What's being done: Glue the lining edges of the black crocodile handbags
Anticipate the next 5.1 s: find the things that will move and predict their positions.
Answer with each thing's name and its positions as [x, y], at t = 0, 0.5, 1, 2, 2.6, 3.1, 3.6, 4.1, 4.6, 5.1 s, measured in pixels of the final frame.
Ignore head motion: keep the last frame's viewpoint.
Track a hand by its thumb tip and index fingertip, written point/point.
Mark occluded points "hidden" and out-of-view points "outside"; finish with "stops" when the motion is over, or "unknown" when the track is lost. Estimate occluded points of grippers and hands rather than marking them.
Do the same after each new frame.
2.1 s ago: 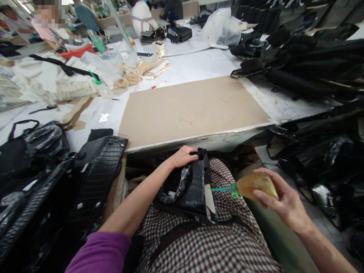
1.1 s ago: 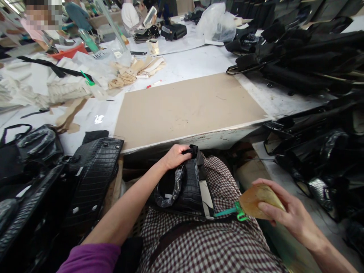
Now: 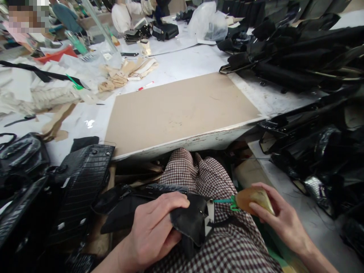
black crocodile handbag: [159, 212] [158, 217] [157, 219] [157, 218] [155, 219] stops
amber glue bottle with green nozzle: [252, 201] [253, 204] [250, 201] [247, 195] [244, 198] [247, 205] [250, 220] [249, 219] [246, 209] [248, 212]
left hand: [181, 221]/[188, 216] [178, 228]/[187, 219] [176, 234]/[187, 225] [172, 232]/[184, 225] [170, 233]/[183, 227] [171, 237]/[184, 230] [167, 232]/[182, 226] [166, 230]/[181, 225] [167, 230]/[182, 225] [167, 233]/[182, 226]
right hand: [251, 202]/[253, 188] [252, 205]/[253, 191] [251, 204]/[251, 190] [246, 196]/[248, 183] [244, 199]/[244, 185] [246, 204]/[246, 191] [249, 214]/[245, 200] [249, 215]/[246, 200] [246, 210]/[249, 195] [248, 211]/[248, 196]

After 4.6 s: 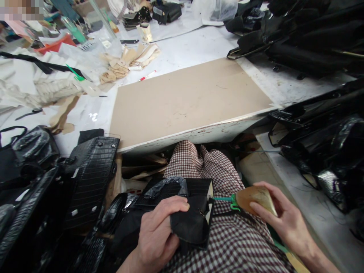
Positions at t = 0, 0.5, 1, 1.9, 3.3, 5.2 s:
black crocodile handbag: [162, 211] [163, 211] [162, 211] [156, 206] [199, 197] [185, 192]
amber glue bottle with green nozzle: [253, 201] [255, 205] [254, 205] hidden [298, 165] hidden
left hand: [173, 220]/[188, 216] [174, 222]/[189, 217] [174, 221]/[188, 217] [172, 189]/[182, 187] [168, 188]/[167, 181] [194, 154]/[200, 152]

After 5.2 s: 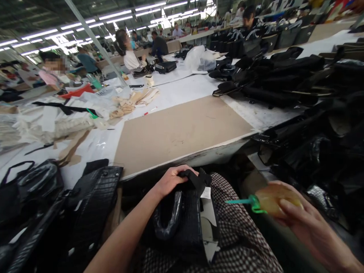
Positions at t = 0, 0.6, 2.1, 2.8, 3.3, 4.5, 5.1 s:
black crocodile handbag: [185, 216] [184, 219] [183, 220] [183, 219] [183, 219] [186, 195] [161, 225]
amber glue bottle with green nozzle: hidden [252, 196] [250, 213] [252, 201] [251, 209] [285, 222] [248, 201]
left hand: [191, 177]/[197, 176] [195, 184]/[201, 183] [195, 183]/[201, 182] [195, 181]/[200, 180] [195, 182]/[200, 181] [184, 170]/[190, 169] [173, 228]/[185, 233]

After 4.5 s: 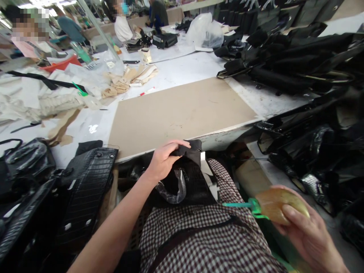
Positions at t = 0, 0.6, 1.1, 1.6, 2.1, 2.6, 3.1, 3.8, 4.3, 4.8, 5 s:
black crocodile handbag: [183, 178] [157, 206] [152, 205] [150, 207] [150, 207] [151, 209] [151, 210] stops
amber glue bottle with green nozzle: [279, 206] [245, 186] [225, 174] [218, 168] [220, 172] [223, 177] [223, 175] [227, 185] [230, 193] [232, 202] [231, 197]
left hand: [182, 154]/[189, 153] [169, 209]/[180, 213] [154, 205]/[161, 208] [163, 205]/[161, 216] [164, 206]/[163, 216] [165, 207]/[165, 222] [166, 205]/[167, 220] [167, 210]/[168, 224] [168, 212]/[170, 224] stops

